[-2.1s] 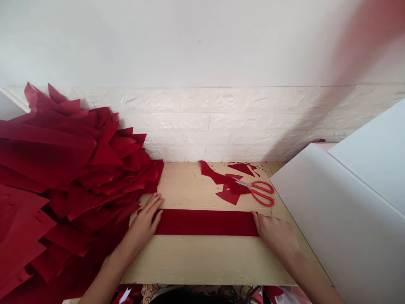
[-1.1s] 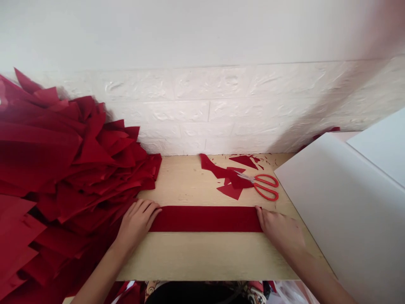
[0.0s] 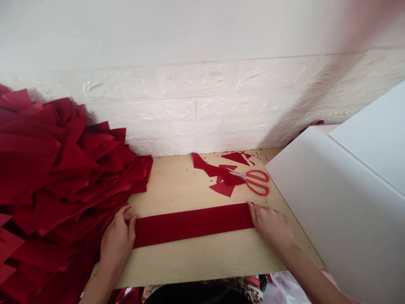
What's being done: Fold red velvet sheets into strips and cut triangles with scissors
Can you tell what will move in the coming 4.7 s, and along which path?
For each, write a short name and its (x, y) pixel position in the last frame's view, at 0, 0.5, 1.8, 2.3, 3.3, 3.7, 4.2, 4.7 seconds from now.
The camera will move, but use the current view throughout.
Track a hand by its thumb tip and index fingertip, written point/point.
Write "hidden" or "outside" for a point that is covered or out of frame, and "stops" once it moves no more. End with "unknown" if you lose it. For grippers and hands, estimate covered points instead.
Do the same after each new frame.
left hand: (133, 215)/(130, 210) (131, 220)/(129, 224) (127, 221)/(131, 218) (130, 221)/(131, 219) (249, 239)/(240, 207) (148, 234)/(138, 212) (127, 232)/(130, 219) (128, 228)/(124, 229)
right hand: (251, 206)/(255, 217) (251, 205)/(254, 215) (255, 204)/(258, 209) stops

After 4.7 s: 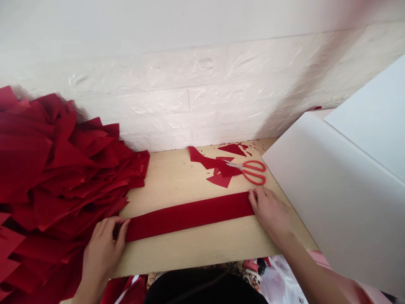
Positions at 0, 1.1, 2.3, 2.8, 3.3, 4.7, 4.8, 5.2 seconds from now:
red velvet sheet: (187, 215) (191, 214) (187, 216) (175, 232) (167, 227) (169, 224) (186, 244) (187, 228)
left hand: (128, 221)/(125, 222) (169, 220)/(168, 204) (220, 203)/(217, 197) (207, 213)/(208, 218) (221, 198)/(217, 185) (232, 197)/(228, 200) (229, 205)/(225, 206) (168, 229)/(172, 234)
right hand: (252, 191)/(255, 198) (251, 191)/(256, 198) (254, 191)/(257, 197) (253, 195)/(247, 201) (246, 187)/(242, 196) (248, 185)/(242, 186) (257, 176)/(250, 177) (224, 173)/(221, 177)

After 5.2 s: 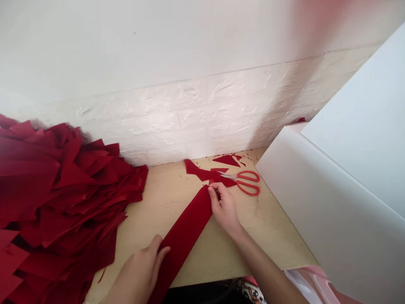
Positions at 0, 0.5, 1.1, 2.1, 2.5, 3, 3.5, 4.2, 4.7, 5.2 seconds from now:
red velvet sheet: (178, 242) (180, 241) (183, 243) (183, 242) (181, 241) (180, 238) (176, 243) (174, 250) (172, 253) (172, 255)
red-handled scissors: (240, 180) (240, 180) (240, 180) (246, 181) (250, 182) (227, 225) (215, 229) (214, 240) (211, 239) (211, 241)
left hand: (160, 244)/(164, 249) (170, 227)/(168, 218) (201, 199)/(200, 204) (200, 199)/(200, 207) (199, 197)/(202, 204) (197, 195)/(200, 202) (195, 196)/(198, 203) (193, 200)/(194, 208) (190, 199)/(192, 207) (191, 201)/(190, 212)
right hand: (212, 186)/(210, 190) (203, 192)/(200, 195) (208, 195)/(206, 197) unknown

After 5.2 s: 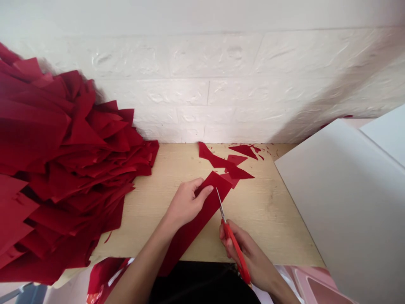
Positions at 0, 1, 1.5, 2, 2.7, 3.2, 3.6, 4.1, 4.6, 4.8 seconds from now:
red velvet sheet: (186, 234) (184, 237) (183, 238) (183, 241) (184, 241) (186, 241) (184, 244) (185, 246) stops
red-handled scissors: (228, 228) (224, 226) (224, 223) (224, 218) (225, 215) (229, 221) (232, 214) (229, 226) (229, 226) (235, 215)
left hand: (212, 185)/(207, 196) (213, 190)/(201, 200) (214, 194)/(206, 204) (215, 197)/(208, 207) (220, 200)/(206, 208) (220, 199)/(213, 210) (220, 202)/(209, 212) stops
right hand: (221, 235)/(223, 244) (216, 230)/(223, 241) (215, 225)/(222, 239) (215, 221)/(223, 237) (217, 215)/(225, 232) (223, 226)/(225, 236) (227, 214)/(228, 231) (220, 230)/(224, 241) (221, 227)/(225, 241) (231, 215)/(229, 235)

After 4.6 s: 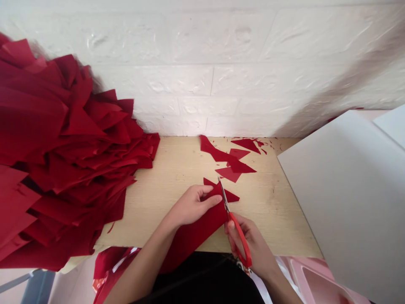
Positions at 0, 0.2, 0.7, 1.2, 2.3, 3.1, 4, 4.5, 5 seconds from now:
red-handled scissors: (232, 218) (237, 208) (230, 217) (227, 215) (232, 219) (229, 220) (231, 222) (228, 223) (239, 215)
right hand: (223, 219)/(227, 232) (233, 208)/(230, 226) (220, 221)/(227, 234) (217, 218)/(223, 232) (225, 223)/(230, 236) (221, 224)/(229, 237) (223, 225)/(229, 238) (218, 228)/(225, 239) (233, 215)/(234, 231)

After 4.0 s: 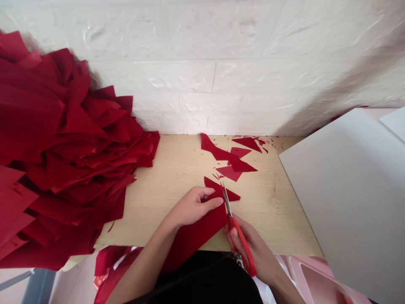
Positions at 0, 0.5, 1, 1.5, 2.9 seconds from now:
red velvet sheet: (189, 239) (188, 240) (189, 239) hidden (184, 207)
red-handled scissors: (233, 222) (230, 223) (241, 215) (269, 193) (260, 194)
pile of red velvet scraps: (234, 156) (234, 156) (234, 156) (234, 156) (244, 141)
triangular red velvet offcut: (220, 191) (220, 191) (220, 191) (220, 191) (220, 159)
right hand: (225, 225)/(230, 238) (220, 228)/(227, 239) (235, 215)/(236, 231) (264, 196)/(270, 197) (221, 154)/(219, 143)

